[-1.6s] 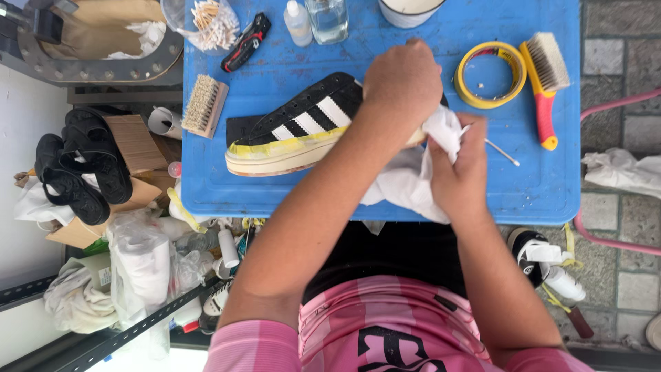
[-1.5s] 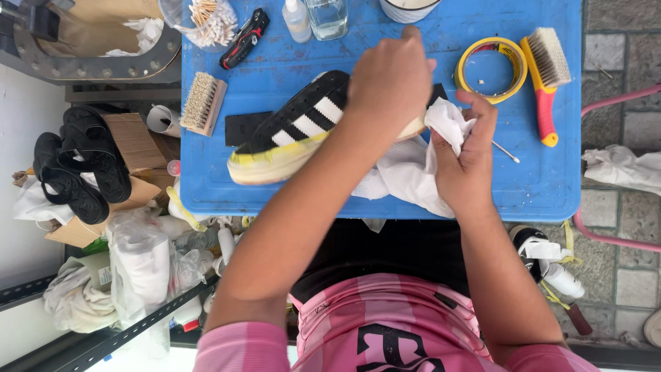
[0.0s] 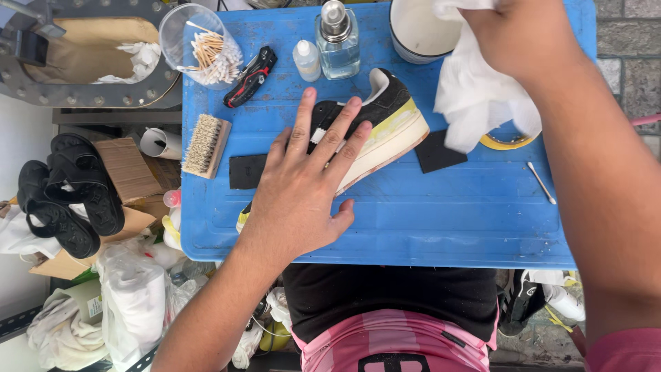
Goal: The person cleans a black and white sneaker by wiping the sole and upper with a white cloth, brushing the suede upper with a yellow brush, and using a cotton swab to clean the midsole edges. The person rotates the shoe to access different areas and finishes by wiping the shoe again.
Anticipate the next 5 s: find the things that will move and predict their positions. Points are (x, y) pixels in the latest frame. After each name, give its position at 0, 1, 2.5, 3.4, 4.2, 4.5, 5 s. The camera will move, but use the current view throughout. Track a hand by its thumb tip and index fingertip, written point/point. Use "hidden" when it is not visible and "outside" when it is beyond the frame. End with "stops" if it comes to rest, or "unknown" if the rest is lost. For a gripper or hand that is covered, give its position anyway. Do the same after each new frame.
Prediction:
white cloth: (477, 88) (420, 169) (401, 180) (427, 176) (424, 143) (424, 142) (429, 142)
strip of yellow masking tape: (380, 128) (365, 146) (352, 148) (353, 142) (356, 145) (357, 151) (366, 148)
left hand: (346, 207)/(367, 127) (336, 174)/(340, 120) (329, 173)/(332, 115) (327, 162)/(330, 109) (329, 167)/(335, 114) (330, 172)/(337, 116) (334, 174)/(341, 119)
right hand: (464, 12)/(468, 1) (404, 154)/(416, 133) (399, 157)/(406, 145) (423, 185)/(467, 157) (432, 140)/(431, 117) (421, 155)/(417, 138) (432, 149)/(424, 127)

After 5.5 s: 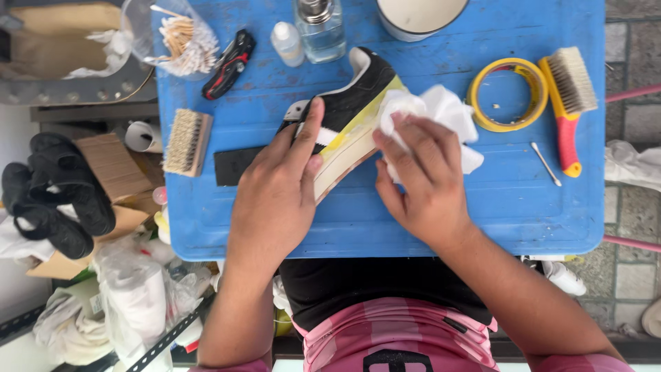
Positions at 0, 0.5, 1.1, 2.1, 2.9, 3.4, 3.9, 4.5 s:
black sneaker with white stripes: (333, 132) (319, 132) (313, 126) (306, 160) (306, 160) (306, 160) (310, 132) (311, 137)
white cloth: (429, 122) (406, 135) (378, 170) (399, 249) (413, 264) (513, 140) (494, 83) (473, 21)
strip of yellow masking tape: (343, 136) (328, 130) (320, 127) (309, 163) (309, 163) (309, 163) (317, 130) (318, 134)
left hand: (318, 160)/(316, 97) (309, 152)/(301, 91) (307, 141)/(294, 86) (368, 254)/(371, 263) (400, 267)/(409, 250) (345, 246)/(319, 215) (302, 226)/(257, 171) (307, 217)/(264, 160)
right hand: (387, 165)/(376, 139) (388, 159)/(381, 129) (376, 158)/(397, 128) (541, 274)/(529, 277) (414, 263)/(428, 244) (510, 125)/(532, 108) unknown

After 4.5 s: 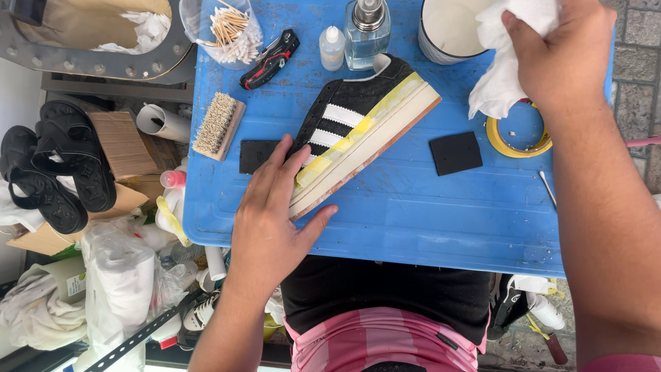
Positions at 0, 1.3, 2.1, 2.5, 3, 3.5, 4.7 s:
black sneaker with white stripes: (349, 134) (360, 149) (363, 141) (368, 142) (360, 146) (353, 142) (338, 152)
white cloth: (504, 54) (390, 205) (356, 248) (356, 249) (357, 247) (355, 225) (360, 200)
strip of yellow masking tape: (356, 132) (371, 152) (369, 144) (374, 146) (364, 149) (363, 146) (341, 159)
left hand: (331, 210)/(302, 150) (329, 227)/(337, 170) (332, 222)/(335, 158) (333, 221)/(341, 161) (335, 225)/(338, 167) (327, 223)/(332, 169) (309, 230)/(289, 175)
right hand: (517, 26)/(524, 1) (379, 174)/(388, 158) (362, 200)/(364, 187) (363, 205)/(364, 193) (359, 200)/(361, 187) (351, 185)/(351, 175) (361, 153)/(369, 147)

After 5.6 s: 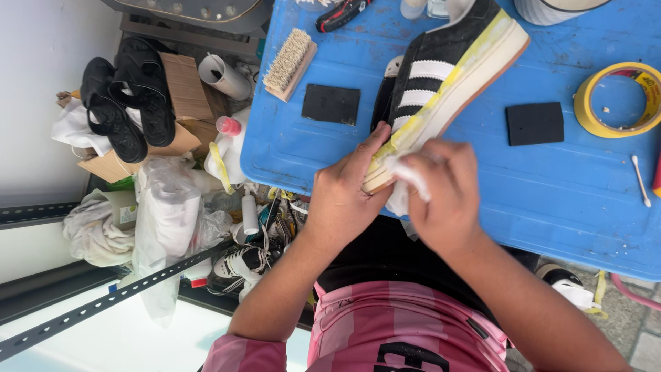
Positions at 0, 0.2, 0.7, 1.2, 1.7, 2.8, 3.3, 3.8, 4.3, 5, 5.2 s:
black sneaker with white stripes: (439, 83) (440, 85) (444, 86) (433, 83) (438, 83) (431, 95) (463, 106) (568, 151) (576, 196) (554, 154) (551, 149)
white cloth: (407, 184) (417, 182) (397, 193) (413, 180) (426, 171) (445, 151) (453, 214) (556, 257) (649, 281) (646, 271) (648, 278)
strip of yellow masking tape: (439, 93) (445, 93) (447, 89) (433, 83) (439, 80) (431, 99) (479, 105) (593, 196) hidden hidden hidden
left hand: (390, 179)/(384, 125) (389, 177)/(386, 124) (392, 177)/(389, 124) (394, 172)/(385, 124) (400, 173)/(388, 126) (397, 185)/(374, 142) (444, 196)/(427, 158) (542, 246)/(564, 218) (636, 258)/outside (624, 233)/outside (626, 226)/outside
right hand: (405, 166)/(408, 154) (414, 160)/(417, 148) (403, 176)/(402, 165) (407, 163)/(408, 152) (419, 148)/(427, 139) (445, 133)/(455, 116) (450, 199)/(453, 188) (584, 234)/(591, 221) outside outside (660, 247)/outside

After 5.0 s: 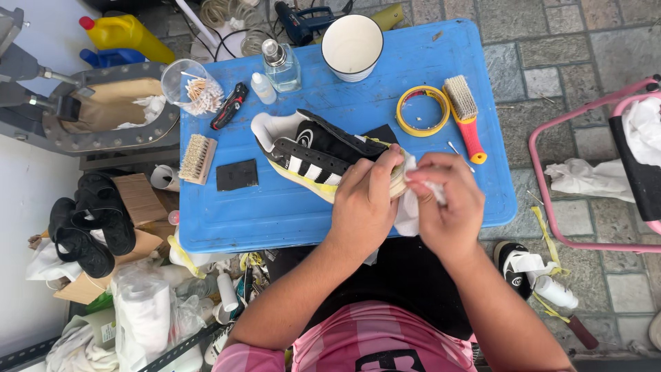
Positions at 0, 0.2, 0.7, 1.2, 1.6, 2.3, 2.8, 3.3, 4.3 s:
black sneaker with white stripes: (325, 155) (329, 154) (332, 150) (338, 139) (336, 165) (334, 165) (337, 165) (336, 165) (341, 150)
white cloth: (411, 202) (410, 202) (427, 184) (422, 172) (418, 163) (413, 151) (398, 156) (406, 154) (391, 170)
left hand: (398, 185)/(396, 152) (401, 180)/(406, 147) (420, 158)/(424, 134) (381, 169)/(393, 127) (395, 163)/(388, 132) (393, 163)/(386, 134) (393, 160)/(386, 133) (392, 160)/(386, 132) (324, 152)/(322, 128)
right hand: (411, 181)/(415, 175) (410, 185)/(415, 184) (433, 152)/(430, 148) (434, 149)/(434, 147) (425, 140)/(429, 135) (418, 143)/(423, 138) (410, 148)/(414, 140) (416, 143)/(419, 138) (418, 156)/(430, 149)

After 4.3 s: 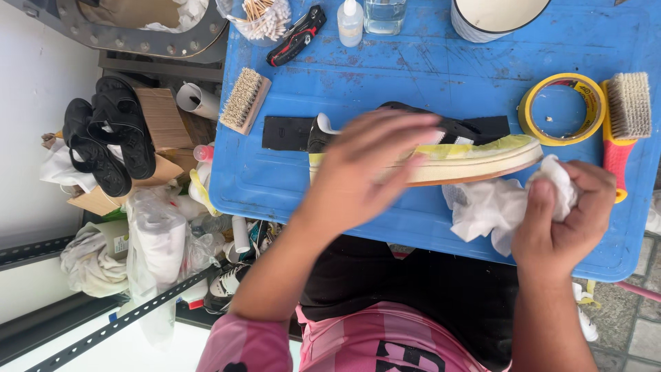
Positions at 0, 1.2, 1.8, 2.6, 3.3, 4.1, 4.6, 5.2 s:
black sneaker with white stripes: (426, 147) (413, 146) (413, 146) (424, 191) (429, 208) (428, 212) (415, 215) (427, 219)
white cloth: (504, 207) (352, 261) (306, 260) (254, 258) stops
strip of yellow masking tape: hidden hidden hidden (404, 174) (459, 202) (437, 203) (307, 205) (321, 184)
left hand: (419, 160)/(430, 129) (355, 268)/(344, 234) (276, 208)/(251, 164) (362, 218)/(356, 217) (428, 215)/(445, 203) (412, 207)/(421, 192) (252, 192)/(259, 192) (327, 194)/(326, 170)
right hand: (534, 184)/(553, 178) (369, 270)/(387, 230) (541, 182)/(552, 165) (589, 204)/(547, 169) (523, 214)/(531, 176) (524, 218)/(536, 187) (520, 221)/(534, 193) (549, 268)/(553, 235)

